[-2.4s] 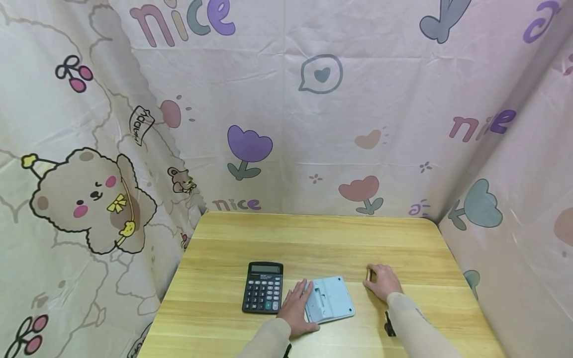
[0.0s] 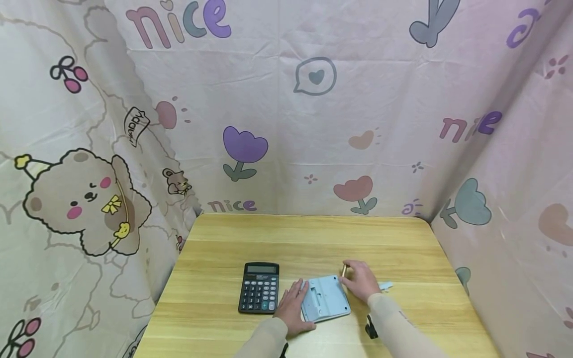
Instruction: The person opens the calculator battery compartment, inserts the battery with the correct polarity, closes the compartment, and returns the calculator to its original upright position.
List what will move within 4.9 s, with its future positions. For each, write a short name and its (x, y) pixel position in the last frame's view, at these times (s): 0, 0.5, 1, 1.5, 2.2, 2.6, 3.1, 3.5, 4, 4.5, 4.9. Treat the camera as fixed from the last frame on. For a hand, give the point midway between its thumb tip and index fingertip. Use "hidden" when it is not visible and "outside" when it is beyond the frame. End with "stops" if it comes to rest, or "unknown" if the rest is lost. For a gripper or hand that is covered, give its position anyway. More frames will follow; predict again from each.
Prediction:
yellow and black battery: (344, 271) (333, 271) (321, 279) (316, 287) (315, 288) (315, 290) (313, 291) (313, 293) stops
right hand: (337, 273) (325, 273) (313, 282) (307, 290) (307, 291) (306, 292) (307, 293) (307, 295) stops

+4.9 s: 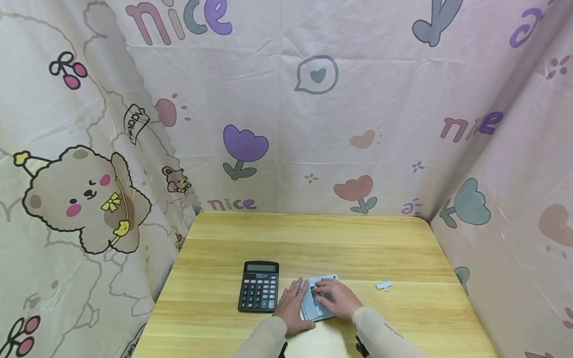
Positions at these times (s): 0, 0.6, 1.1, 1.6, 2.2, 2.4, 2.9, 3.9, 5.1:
right hand: (309, 297) (309, 301) (309, 300) (308, 300) (308, 299) (308, 299) (308, 299) (308, 297) (321, 292)

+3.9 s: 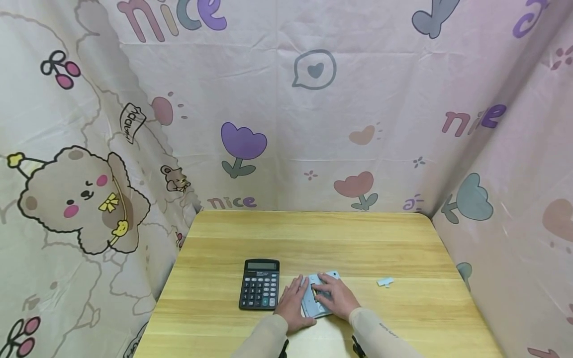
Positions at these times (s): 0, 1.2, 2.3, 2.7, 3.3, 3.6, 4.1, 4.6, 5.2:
right hand: (308, 295) (321, 289) (366, 273) (384, 274) (383, 282) stops

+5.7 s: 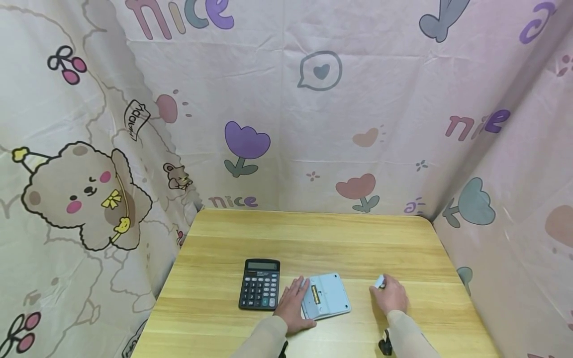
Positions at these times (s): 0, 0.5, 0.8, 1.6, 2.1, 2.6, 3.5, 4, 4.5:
light blue battery cover: (380, 281) (364, 277) (349, 280) (331, 285) (321, 288) (317, 291) stops
right hand: (375, 284) (360, 280) (345, 283) (325, 287) (315, 292) (309, 294) stops

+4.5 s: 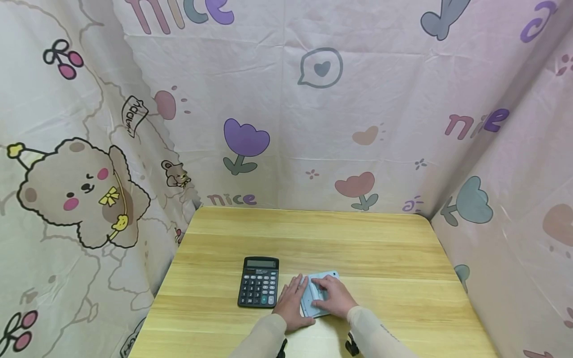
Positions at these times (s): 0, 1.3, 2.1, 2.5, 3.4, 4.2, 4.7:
right hand: (307, 294) (306, 296) (306, 295) (306, 295) (316, 288) (314, 293) (317, 305)

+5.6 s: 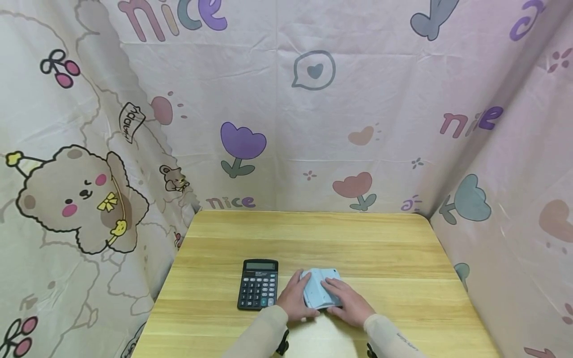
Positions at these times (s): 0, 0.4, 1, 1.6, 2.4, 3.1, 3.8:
light blue calculator: (322, 288) (321, 284) (320, 279) (322, 274) (319, 278) (315, 279) (314, 280)
light blue battery cover: (315, 287) (315, 282) (315, 276) (318, 271) hidden hidden hidden
left hand: (310, 295) (310, 290) (315, 285) (315, 277) (310, 277) (307, 286) (303, 290)
right hand: (320, 299) (321, 296) (324, 291) (327, 283) (327, 274) stops

